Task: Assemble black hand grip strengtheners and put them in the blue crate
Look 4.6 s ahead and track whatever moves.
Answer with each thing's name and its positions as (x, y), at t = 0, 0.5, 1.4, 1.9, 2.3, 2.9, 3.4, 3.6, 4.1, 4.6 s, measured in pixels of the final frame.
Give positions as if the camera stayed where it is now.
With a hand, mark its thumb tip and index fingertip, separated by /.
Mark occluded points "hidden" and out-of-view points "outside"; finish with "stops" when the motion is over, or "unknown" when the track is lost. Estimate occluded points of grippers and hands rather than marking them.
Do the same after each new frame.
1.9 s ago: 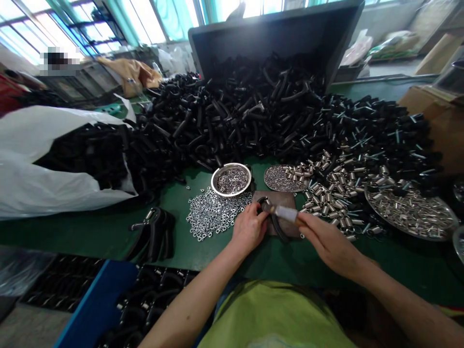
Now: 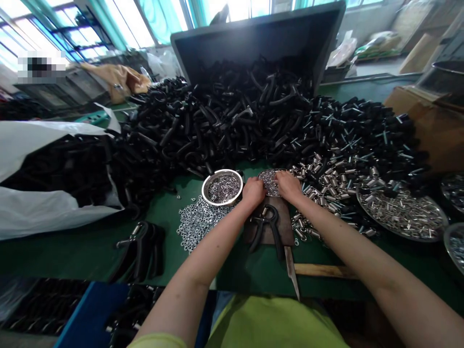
wooden-handled hammer: (336, 271) (336, 271) (336, 271) (348, 272) (334, 223) (331, 239) (317, 251) (330, 261) (327, 272) (327, 272)
black hand grip strengthener: (267, 228) (267, 228) (268, 227) (268, 227) (268, 228) (266, 228) (266, 228) (266, 228) (245, 236) (257, 238)
left hand: (265, 189)/(265, 188) (267, 185)/(267, 185) (267, 222)/(266, 220) (269, 221)/(267, 220) (270, 224)/(266, 220) (266, 231)/(258, 218) (263, 232)/(257, 217) (261, 229)/(263, 217) (239, 237)/(240, 225) (252, 238)/(254, 225)
right hand: (276, 180)/(275, 180) (277, 193)/(274, 192) (271, 209)/(267, 203) (324, 275)/(320, 271) (316, 217)/(308, 195) (312, 235)/(304, 213) (297, 241)/(284, 223) (310, 259)/(295, 239) (280, 232)/(275, 231) (267, 212)/(268, 211)

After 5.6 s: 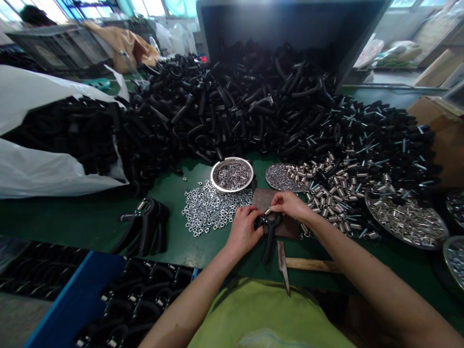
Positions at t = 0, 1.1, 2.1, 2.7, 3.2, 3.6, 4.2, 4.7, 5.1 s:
wooden-handled hammer: (328, 266) (328, 233) (324, 263) stops
black hand grip strengthener: (266, 228) (266, 226) (141, 220) (135, 217) stops
black slotted gripper handle: hidden hidden hidden hidden (290, 145) (253, 167) (230, 226) (247, 230) (259, 237)
steel coil spring: hidden hidden hidden hidden hidden (314, 192) (305, 216) (284, 224) (283, 220)
left hand: (260, 227)/(264, 214) (257, 234)/(269, 220) (128, 226)/(128, 211) (275, 162)/(279, 154) (291, 151)/(291, 145) (248, 158)/(252, 154) (226, 225)/(230, 221) (273, 231)/(271, 227) (275, 234)/(273, 232)
right hand: (270, 208)/(271, 209) (308, 219)/(299, 203) (306, 266)/(299, 252) (321, 240)/(311, 232) (323, 196)/(320, 200) (314, 192)/(314, 192) (301, 217)/(299, 214) (280, 226)/(276, 226) (279, 223)/(278, 221)

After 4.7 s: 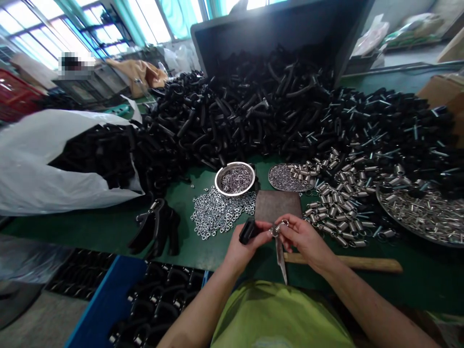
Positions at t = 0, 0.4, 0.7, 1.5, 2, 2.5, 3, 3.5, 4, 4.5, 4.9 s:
black slotted gripper handle: (247, 231) (260, 238) (268, 240) (277, 246) (273, 231) (277, 233) (266, 234) (264, 232) (261, 227) (260, 226) (262, 215)
steel coil spring: (283, 224) (282, 220) (287, 216) (292, 229) (279, 209) (285, 213) (272, 212) (268, 215) (257, 204) (256, 203) (265, 197)
adjustment screw with black knob: hidden hidden hidden hidden hidden hidden (377, 159) (319, 185) (271, 216) (269, 217) (268, 211)
left hand: (272, 231)/(271, 227) (275, 234)/(274, 232) (285, 232)/(280, 236) (290, 240)/(285, 249) (271, 207)/(285, 226) (287, 224)/(285, 232) (263, 213)/(277, 227) (261, 210)/(264, 216) (262, 210)/(263, 214) (260, 209)/(263, 211) (276, 218)/(259, 206)
right hand: (279, 225)/(276, 226) (278, 223)/(278, 221) (281, 220)/(282, 215) (307, 194)/(307, 196) (287, 211)/(285, 215) (284, 222)/(277, 223) (356, 163)/(361, 159) (328, 189)/(322, 183) (274, 211)/(272, 210) (272, 219)/(269, 213) (271, 207)/(274, 217)

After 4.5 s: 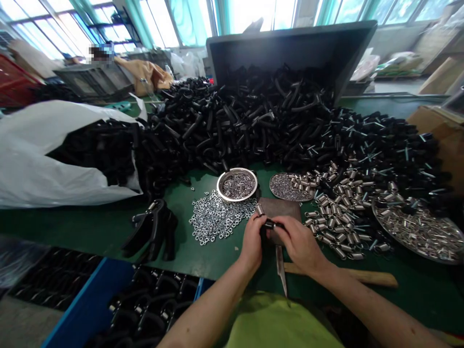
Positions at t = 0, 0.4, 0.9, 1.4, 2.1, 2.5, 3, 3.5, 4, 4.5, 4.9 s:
black slotted gripper handle: (264, 234) (265, 223) (271, 227) (270, 226) (269, 227) (272, 226) (273, 226) (260, 220) (265, 230) (265, 230) (269, 219)
steel coil spring: (260, 210) (268, 205) (271, 210) (274, 214) (276, 214) (277, 213) (277, 214) (269, 205) (273, 205) (274, 205) (281, 209)
adjustment screw with black knob: (274, 225) (271, 219) hidden hidden hidden hidden hidden hidden (263, 211) (265, 212) (269, 217)
left hand: (264, 217)/(266, 218) (279, 226)/(262, 213) (278, 239)/(270, 215) (278, 239)/(269, 218) (276, 237)/(269, 220) (277, 239)/(274, 214) (278, 238)/(275, 215) (266, 209)/(264, 207) (258, 206)/(268, 213) (261, 208)/(271, 214) (281, 229)/(277, 211)
right hand: (277, 227)/(273, 221) (274, 215)/(277, 225) (237, 193)/(235, 195) (251, 186)/(248, 188) (271, 221)/(267, 219) (282, 192)/(280, 191) (291, 184)/(288, 183) (286, 198)/(285, 198) (275, 212)/(276, 215) (277, 215)/(280, 215) (279, 215)/(277, 217)

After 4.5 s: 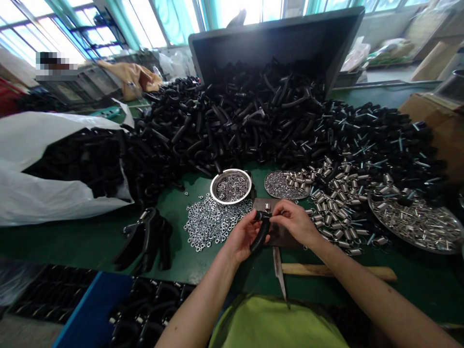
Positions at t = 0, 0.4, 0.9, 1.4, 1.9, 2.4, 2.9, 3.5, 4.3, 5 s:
wooden-handled hammer: (331, 272) (331, 272) (331, 270) (322, 245) (332, 255) (332, 273) stops
black slotted gripper handle: (260, 233) (265, 221) (266, 225) (266, 225) (268, 224) (270, 228) (270, 211) (285, 229) (277, 251) (276, 251)
steel coil spring: (268, 207) (276, 209) (277, 214) (276, 214) (276, 214) hidden hidden hidden (273, 204) (273, 211)
adjustment screw with black knob: (260, 215) (264, 219) (269, 223) (269, 223) (270, 222) (272, 227) hidden hidden (289, 222) (285, 227)
black hooked gripper handle: hidden hidden hidden hidden hidden hidden hidden (130, 153) (252, 228) (254, 230)
left hand: (255, 211)/(265, 216) (277, 231)/(272, 211) (274, 239)/(267, 217) (275, 240)/(267, 218) (275, 238)/(267, 218) (273, 246)/(268, 222) (276, 218)/(269, 201) (147, 165)/(153, 165) (275, 237)/(264, 221) (277, 233)/(267, 212)
right hand: (272, 216)/(274, 217) (275, 216)/(273, 218) (307, 274)/(306, 270) (298, 228)/(288, 214) (306, 248)/(294, 231) (281, 227)/(274, 215) (275, 205)/(273, 197) (284, 214)/(279, 216) (279, 213)/(273, 218) (287, 225)/(283, 224)

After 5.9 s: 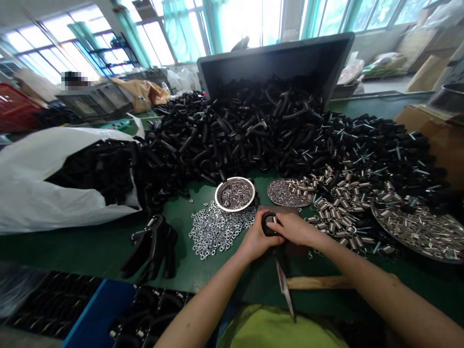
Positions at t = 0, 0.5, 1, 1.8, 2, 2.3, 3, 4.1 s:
wooden-handled hammer: (336, 282) (336, 282) (336, 282) (336, 282) (336, 282) (336, 282) (345, 292) (332, 256)
black hooked gripper handle: (265, 230) (259, 243) (259, 243) (261, 239) (261, 240) (261, 237) stops
left hand: (283, 242)/(271, 214) (232, 199)/(232, 199) (232, 194)/(232, 190) (268, 225)/(267, 226) (270, 225)/(270, 226) (268, 232)/(272, 230) (264, 240)/(272, 224) (262, 242)/(263, 232)
right hand: (270, 224)/(275, 228) (238, 199)/(241, 195) (235, 199)/(236, 192) (274, 210)/(270, 210) (269, 214)/(265, 211) (281, 230)/(282, 229) (316, 294)/(310, 294) (306, 240)/(293, 223)

